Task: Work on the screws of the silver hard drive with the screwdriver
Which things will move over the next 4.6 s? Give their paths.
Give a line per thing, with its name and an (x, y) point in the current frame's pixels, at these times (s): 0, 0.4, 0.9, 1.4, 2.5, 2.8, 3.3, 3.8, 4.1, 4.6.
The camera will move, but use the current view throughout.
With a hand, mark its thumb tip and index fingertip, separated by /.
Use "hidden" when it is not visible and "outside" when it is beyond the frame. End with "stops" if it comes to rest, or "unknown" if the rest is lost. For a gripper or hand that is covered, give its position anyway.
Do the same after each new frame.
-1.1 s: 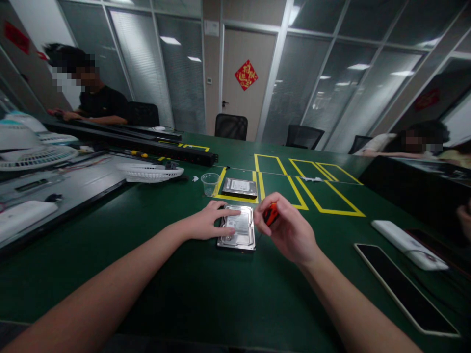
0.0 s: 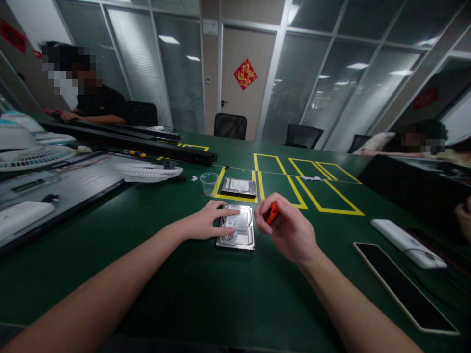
right hand: (276, 200)/(265, 213) (276, 199)/(266, 213) (271, 206)/(263, 212) (268, 210)/(267, 213) (273, 204)/(265, 218) (269, 211)/(267, 214) (273, 208)/(269, 218) (278, 200)/(265, 215) (273, 207)/(268, 216) (277, 200)/(265, 214)

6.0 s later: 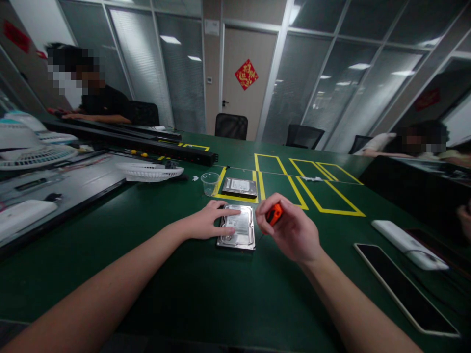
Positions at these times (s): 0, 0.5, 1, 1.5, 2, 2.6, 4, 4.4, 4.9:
right hand: (281, 199)/(267, 213) (272, 211)/(272, 214) (275, 210)/(270, 221) (280, 202)/(270, 218) (270, 215)/(270, 219) (274, 214)/(270, 222) (273, 216)/(272, 220) (280, 204)/(267, 223) (275, 211)/(268, 219)

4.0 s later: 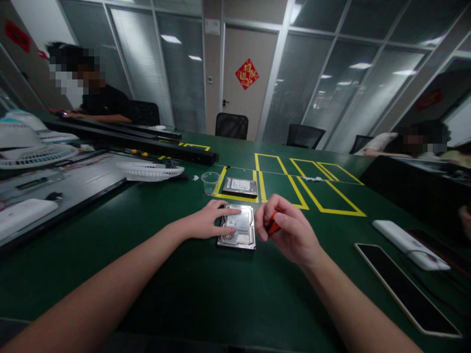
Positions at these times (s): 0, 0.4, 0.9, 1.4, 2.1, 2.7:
right hand: (274, 215)/(273, 219) (280, 203)/(268, 223) (276, 211)/(268, 218) (275, 216)/(271, 223) (273, 217)/(272, 222) (277, 212)/(272, 224)

